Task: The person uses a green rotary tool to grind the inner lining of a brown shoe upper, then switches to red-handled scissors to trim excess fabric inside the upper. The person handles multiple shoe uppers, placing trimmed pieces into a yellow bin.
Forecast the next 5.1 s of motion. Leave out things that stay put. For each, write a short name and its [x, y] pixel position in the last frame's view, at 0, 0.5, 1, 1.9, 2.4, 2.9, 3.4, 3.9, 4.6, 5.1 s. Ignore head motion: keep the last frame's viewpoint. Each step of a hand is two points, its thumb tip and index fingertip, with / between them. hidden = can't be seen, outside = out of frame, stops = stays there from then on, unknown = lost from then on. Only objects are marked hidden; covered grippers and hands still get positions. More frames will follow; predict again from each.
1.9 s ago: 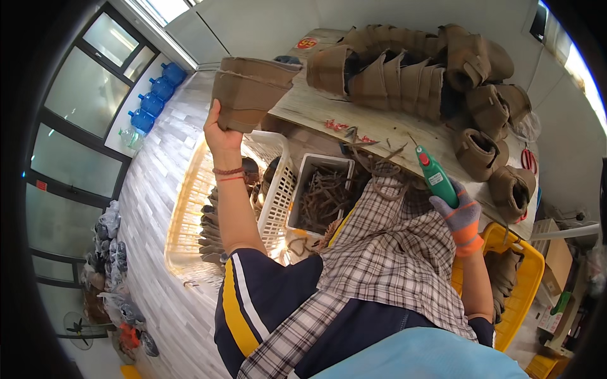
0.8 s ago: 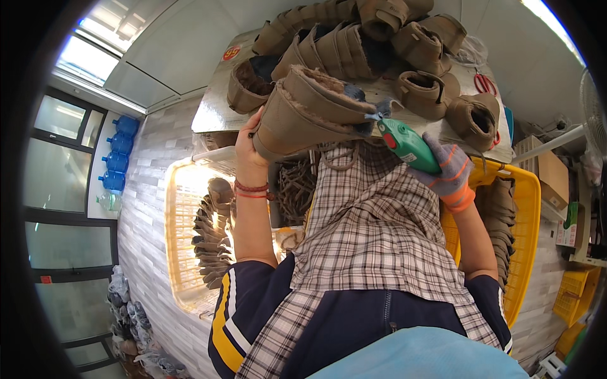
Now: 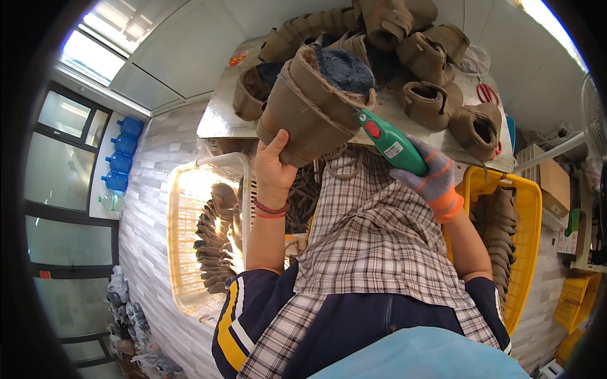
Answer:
green rotary tool: [394, 144] [391, 127] [392, 116] [444, 127] [412, 136] [411, 151] [401, 148] [392, 138] [393, 119] [402, 102]
brown shoe upper: [302, 117] [305, 105] [315, 111] [299, 4] [290, 77] [310, 96] [315, 100] [312, 88] [317, 75] [328, 87]
brown shoe upper: [332, 76] [325, 61] [337, 63] [338, 10] [337, 17] stops
left hand: [282, 131]/[283, 111] [318, 149]/[319, 136] [323, 164]/[330, 154] [304, 20]/[289, 30] [243, 62]/[255, 53] [268, 89]/[277, 79] [274, 93]/[287, 81] [273, 94]/[281, 78] [331, 125]/[331, 115] [325, 140]/[333, 130]
right hand: [393, 175]/[407, 137] [389, 159]/[403, 126] [392, 144]/[400, 127] [440, 150]/[445, 139] [413, 163]/[431, 129] [414, 172]/[431, 142] [402, 172]/[419, 138] [392, 169]/[410, 131] [391, 151]/[405, 119] [402, 131]/[407, 115]

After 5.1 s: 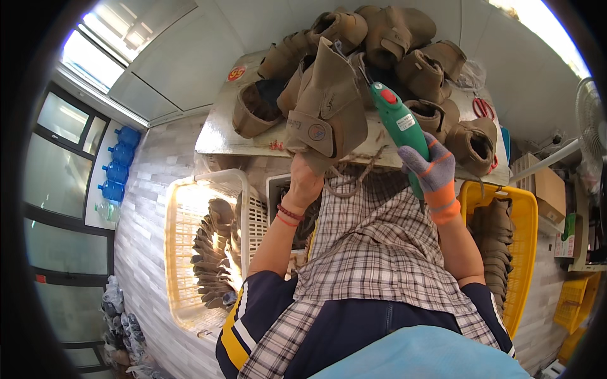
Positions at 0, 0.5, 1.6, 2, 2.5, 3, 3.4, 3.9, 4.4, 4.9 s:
green rotary tool: [401, 121] [429, 139] [377, 163] [398, 170] [392, 173] [386, 157] [388, 156] [395, 138] [415, 139] [424, 162]
brown shoe upper: [328, 106] outside [344, 13] stops
brown shoe upper: [257, 108] [257, 108] [224, 143] [291, 131] [311, 130] [311, 115] [320, 110] [326, 100] [246, 102] [237, 108]
left hand: [325, 159]/[333, 149] [306, 10]/outside [192, 142]/[196, 136] [251, 126]/[257, 118] [272, 118]/[285, 110] [293, 134]/[294, 111] [318, 137]/[313, 114] [336, 156]/[337, 145] [267, 136]/[259, 138] [268, 114]/[262, 110]
right hand: [402, 151]/[406, 134] [430, 165]/[434, 151] [380, 186]/[391, 149] [403, 192]/[415, 159] [395, 197]/[408, 162] [386, 190]/[398, 152] [387, 188]/[400, 152] [394, 167]/[404, 143] [414, 163]/[421, 150] [423, 185]/[427, 174]

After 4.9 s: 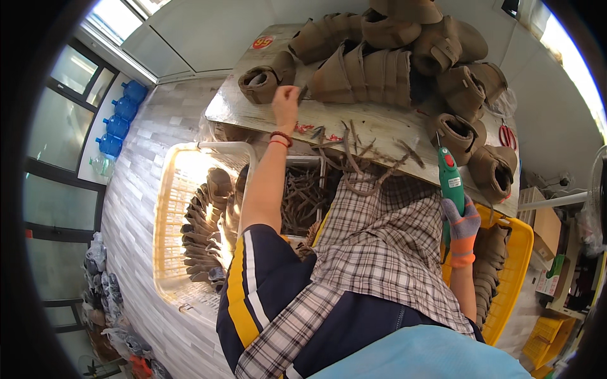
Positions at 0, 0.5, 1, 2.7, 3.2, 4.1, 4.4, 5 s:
green rotary tool: [451, 180] [442, 176] [420, 169] [427, 199] [428, 189] [427, 155] [440, 139] [454, 166]
brown shoe upper: [330, 78] [328, 73] [297, 127] [324, 161] [330, 146] [333, 118] [350, 134] [336, 40]
brown shoe upper: [347, 76] [350, 66] [337, 116] [365, 138] [373, 111] [370, 71] [389, 87] [363, 67]
brown shoe upper: [362, 75] [360, 57] [349, 63] stops
left hand: [299, 92]/[293, 86] [328, 100]/[315, 113] [263, 112]/[276, 105] [293, 139]/[310, 130] [303, 144]/[308, 123] [335, 178]/[337, 167] [331, 190]/[339, 170] [317, 29]/[323, 24]
right hand: [446, 202]/[450, 192] [436, 198]/[444, 186] [417, 192]/[437, 166] [425, 221]/[445, 190] [421, 219]/[443, 185] [422, 187]/[434, 161] [437, 169]/[437, 154] [444, 190]/[463, 168]

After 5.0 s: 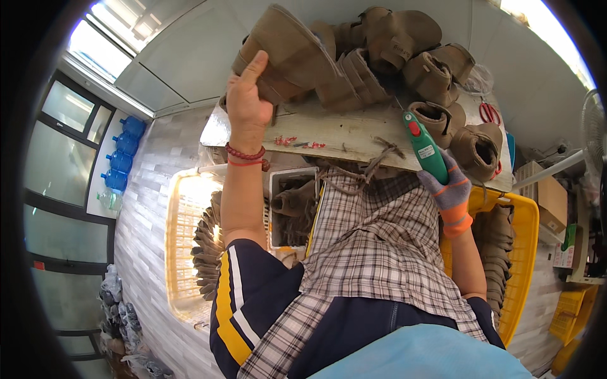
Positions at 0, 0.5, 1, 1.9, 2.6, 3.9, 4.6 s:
green rotary tool: [426, 149] [419, 171] [413, 169] [416, 169] [412, 168] [411, 132] [439, 154]
brown shoe upper: [285, 57] [320, 113] [335, 121] [341, 116] [345, 117] [346, 116] [300, 32]
brown shoe upper: [322, 77] [292, 67] stops
left hand: [262, 52]/[268, 46] [276, 97]/[284, 93] [293, 105]/[304, 99] [293, 104]/[310, 90] [309, 107]/[322, 96] [340, 172]/[354, 159] [303, 78]/[295, 77]
right hand: [419, 174]/[436, 148] [418, 191]/[435, 165] [409, 192]/[427, 163] [414, 193]/[432, 162] [409, 195]/[427, 162] [413, 159]/[415, 144] [437, 174]/[440, 164]

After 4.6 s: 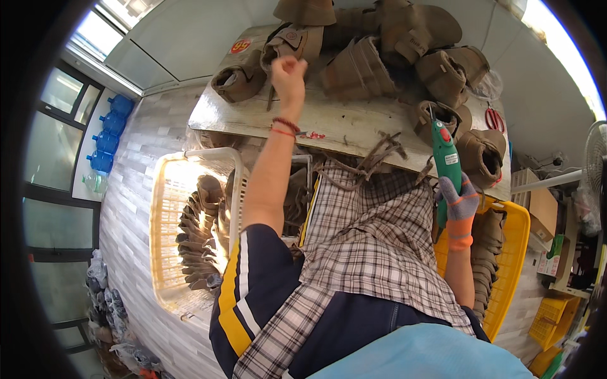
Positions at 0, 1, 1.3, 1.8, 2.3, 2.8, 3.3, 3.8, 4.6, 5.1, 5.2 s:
green rotary tool: [446, 157] [417, 156] [406, 159] [421, 172] [418, 171] [419, 161] [420, 152] [425, 139] [448, 159] [436, 161] [430, 166]
brown shoe upper: [343, 76] [263, 95] [259, 106] [320, 106] [340, 107] [358, 92] [362, 85] [358, 84] [383, 141] stops
brown shoe upper: [362, 70] [362, 70] [362, 70] [362, 70] [362, 70] [362, 70] [362, 70] [362, 70] [362, 70] [318, 106] [310, 113]
brown shoe upper: [377, 66] [377, 66] [377, 66] [377, 66] [377, 66] [377, 66] [377, 66] [377, 66] [377, 66] [344, 92] [340, 99]
left hand: [307, 63]/[297, 61] [236, 105]/[239, 92] [203, 101]/[216, 87] [265, 92]/[280, 81] [287, 87]/[304, 80] [317, 103]/[321, 75] [344, 129]/[347, 105] [345, 145]/[356, 136] [310, 117]/[303, 121] [292, 96]/[300, 91] [280, 99]/[289, 95]
right hand: [443, 179]/[445, 167] [413, 179]/[427, 158] [405, 185]/[425, 152] [419, 194]/[442, 166] [413, 195]/[437, 164] [411, 194]/[437, 156] [412, 190]/[433, 151] [421, 174]/[431, 146] [443, 181]/[447, 168] [429, 184]/[443, 167] [424, 188]/[440, 167]

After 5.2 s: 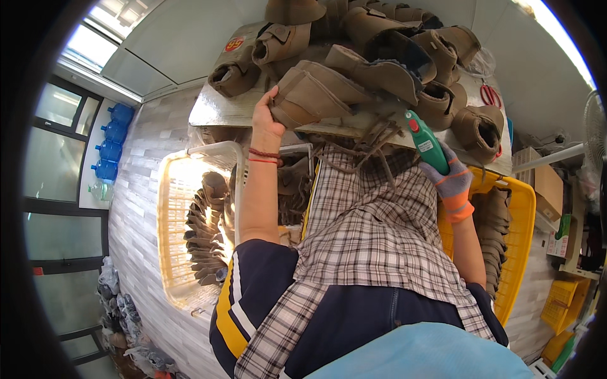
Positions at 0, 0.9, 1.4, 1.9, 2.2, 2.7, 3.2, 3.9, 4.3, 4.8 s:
green rotary tool: [427, 143] [383, 155] [370, 165] [364, 159] [363, 146] [372, 125] [372, 109] [447, 118] [451, 110] [432, 108]
brown shoe upper: [303, 99] [268, 135] [251, 153] [236, 146] [243, 136] [265, 96] [281, 116] outside outside [301, 25]
brown shoe upper: [332, 83] [301, 114] [284, 125] [267, 104] [260, 96] [290, 57] [287, 34] outside [400, 8] [400, 8]
left hand: [273, 88]/[282, 84] [235, 123]/[243, 115] [211, 142]/[222, 130] [201, 165]/[204, 136] [234, 169]/[222, 135] [288, 164]/[289, 152] [284, 186]/[287, 173] [341, 20]/[331, 23] outside [245, 9]/[259, 2]
right hand: [421, 166]/[437, 144] [389, 174]/[399, 143] [377, 188]/[388, 148] [371, 194]/[380, 144] [369, 187]/[378, 135] [377, 168]/[390, 121] [380, 148]/[383, 121] [444, 143]/[450, 129] [445, 133]/[453, 119] [428, 134]/[452, 106]

